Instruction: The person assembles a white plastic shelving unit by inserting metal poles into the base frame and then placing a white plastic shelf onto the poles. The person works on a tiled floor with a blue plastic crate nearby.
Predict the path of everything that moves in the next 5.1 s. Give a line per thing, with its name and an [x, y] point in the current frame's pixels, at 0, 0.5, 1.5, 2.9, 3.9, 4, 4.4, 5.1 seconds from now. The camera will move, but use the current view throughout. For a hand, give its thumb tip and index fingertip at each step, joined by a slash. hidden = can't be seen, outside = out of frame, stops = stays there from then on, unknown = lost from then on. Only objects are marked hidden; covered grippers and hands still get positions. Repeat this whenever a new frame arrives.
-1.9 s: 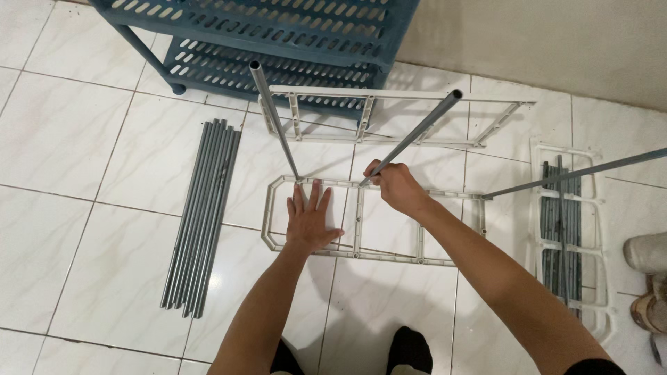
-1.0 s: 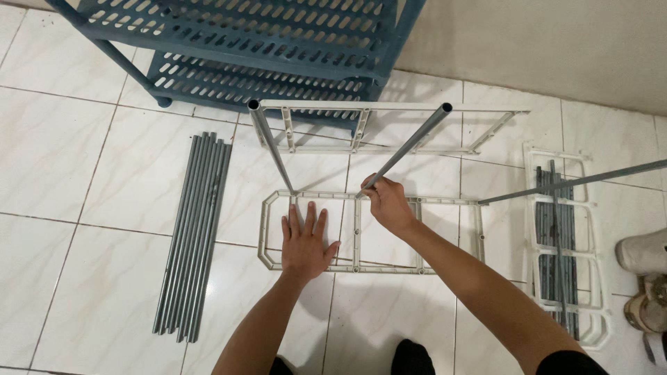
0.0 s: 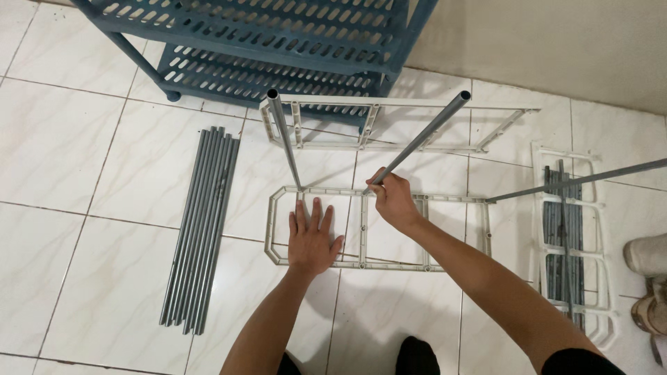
gray metal pole: hidden hidden [212, 235] [374, 211] [571, 184] [563, 182] [550, 177] [521, 145]
left hand: [341, 237]/[328, 207] [337, 236]/[326, 205] [236, 236]/[226, 225] [393, 237]/[388, 219] [404, 238]/[392, 207] [405, 237]/[393, 206] [399, 234]/[387, 204] [397, 231]/[384, 204]
right hand: [376, 184]/[372, 183] [370, 182]/[372, 177] [299, 246]/[291, 218] [406, 245]/[398, 250] [480, 197]/[477, 196] [474, 197]/[472, 197] [470, 194]/[464, 194] [457, 184]/[451, 185]

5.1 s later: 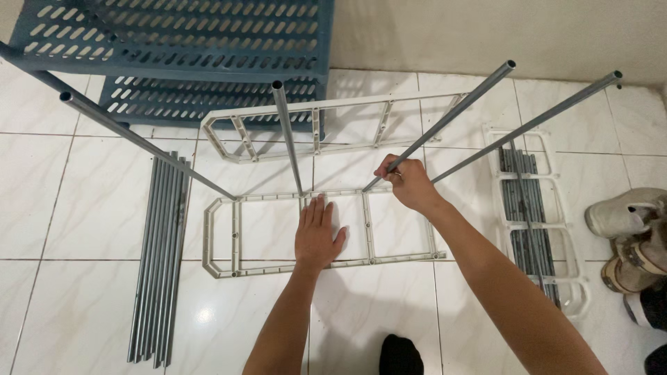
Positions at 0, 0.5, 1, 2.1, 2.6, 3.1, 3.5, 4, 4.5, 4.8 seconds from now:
gray metal pole: [438, 127] [413, 132] [408, 134] [416, 110] stops
gray metal pole: hidden hidden hidden hidden hidden hidden [161, 252] [173, 254] [198, 233] [245, 214]
white plastic base frame: [321, 231] [321, 231] [319, 230] [330, 208] stops
left hand: [344, 228]/[329, 203] [343, 228]/[329, 204] [342, 228]/[327, 203] [326, 217]/[312, 193] [296, 225]/[295, 204] [199, 247]/[197, 241] [179, 254]/[170, 241] [176, 247]/[167, 249] [171, 218]/[178, 221] [222, 211]/[227, 210]
right hand: [390, 173]/[384, 175] [380, 177]/[373, 177] [373, 178]/[372, 175] [377, 230]/[374, 196] [340, 231]/[332, 204] [254, 258]/[242, 235] [236, 256]/[226, 230] [232, 256]/[222, 232] [212, 253]/[216, 249] [281, 239]/[279, 231]

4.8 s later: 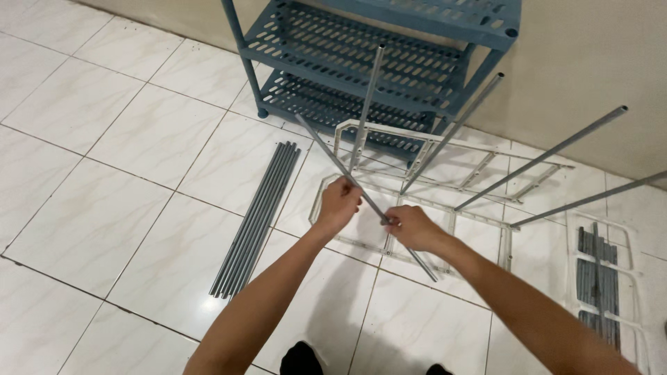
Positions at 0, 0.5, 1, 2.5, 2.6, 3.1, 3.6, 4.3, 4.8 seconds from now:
gray metal pole: [368, 198] [533, 193] outside [642, 250] [639, 251] [641, 253] [620, 238] [630, 255] [618, 247]
left hand: [358, 188]/[359, 190] [533, 214]/[522, 210] [501, 267]/[500, 252] [477, 267]/[471, 244] [478, 267]/[472, 243] [480, 267]/[475, 243] [474, 262]/[476, 237] [475, 257]/[473, 229] [475, 258]/[473, 230]
right hand: [386, 228]/[384, 222] [490, 265]/[488, 265] [558, 259]/[554, 256] [549, 259]/[537, 250] [547, 260]/[538, 252] [540, 261]/[538, 252] stops

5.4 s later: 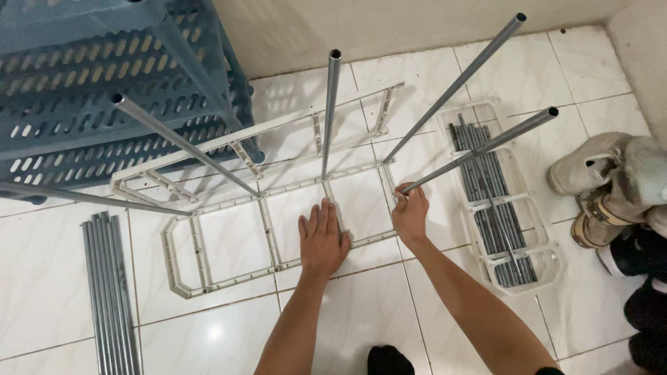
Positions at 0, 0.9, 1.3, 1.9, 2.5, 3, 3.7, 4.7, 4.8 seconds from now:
gray metal pole: hidden hidden [101, 321] [113, 319] [152, 266] [311, 119] [417, 138] [420, 153] [421, 152]
left hand: [346, 234]/[330, 205] [171, 309]/[163, 302] [124, 339]/[116, 327] [141, 335]/[130, 331] [178, 293]/[172, 287] [269, 261]/[268, 246] [297, 266]/[273, 234] stops
right hand: [402, 194]/[400, 189] [213, 314]/[197, 296] [185, 323]/[174, 291] [196, 323]/[179, 296] [223, 297]/[229, 285] [305, 235]/[301, 235] [345, 206]/[341, 206] stops

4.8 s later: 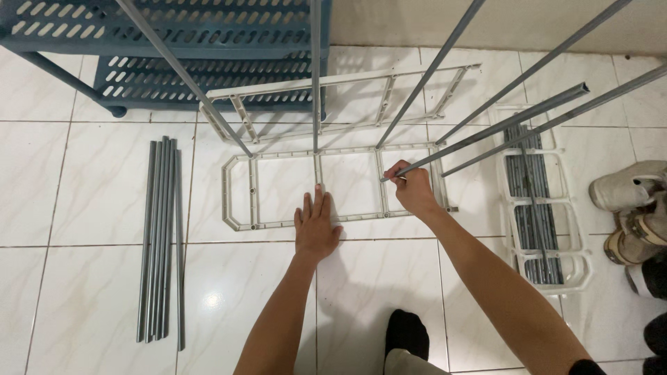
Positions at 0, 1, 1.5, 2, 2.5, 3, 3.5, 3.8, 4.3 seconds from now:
gray metal pole: [484, 133] [459, 138] [451, 129] [456, 139] [458, 129] [457, 129] [453, 124] [440, 119] [463, 113]
left hand: [339, 229]/[326, 193] [340, 229]/[326, 194] [343, 220]/[328, 183] [342, 219]/[325, 187] [342, 219]/[321, 185] [342, 218]/[321, 185] [342, 216]/[322, 183] [336, 214]/[321, 183] [248, 221]/[238, 195]
right hand: [398, 177]/[392, 178] [392, 177]/[386, 176] [389, 175]/[386, 174] [392, 177]/[386, 174] [388, 175]/[386, 171] [388, 173]/[384, 172] [388, 174]/[384, 171] [378, 178]/[401, 168] [275, 224]/[274, 216]

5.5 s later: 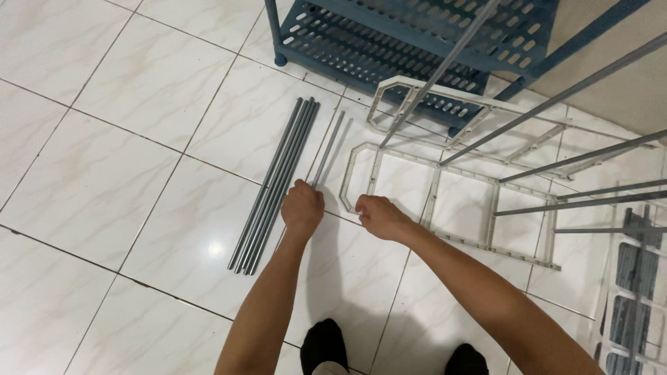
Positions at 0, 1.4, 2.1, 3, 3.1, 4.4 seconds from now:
gray metal pole: [312, 191] [551, 171] [535, 168] [526, 178] [529, 181] [541, 183]
left hand: [315, 193]/[304, 194] [409, 233]/[393, 199] [409, 230]/[392, 199] [409, 230]/[392, 199] [409, 229]/[392, 199] [410, 228]/[400, 191]
right hand: [362, 216]/[360, 212] [453, 202]/[452, 201] [453, 198]/[450, 198] [449, 200]/[446, 199] [450, 201]/[446, 199] [450, 201]/[451, 197]

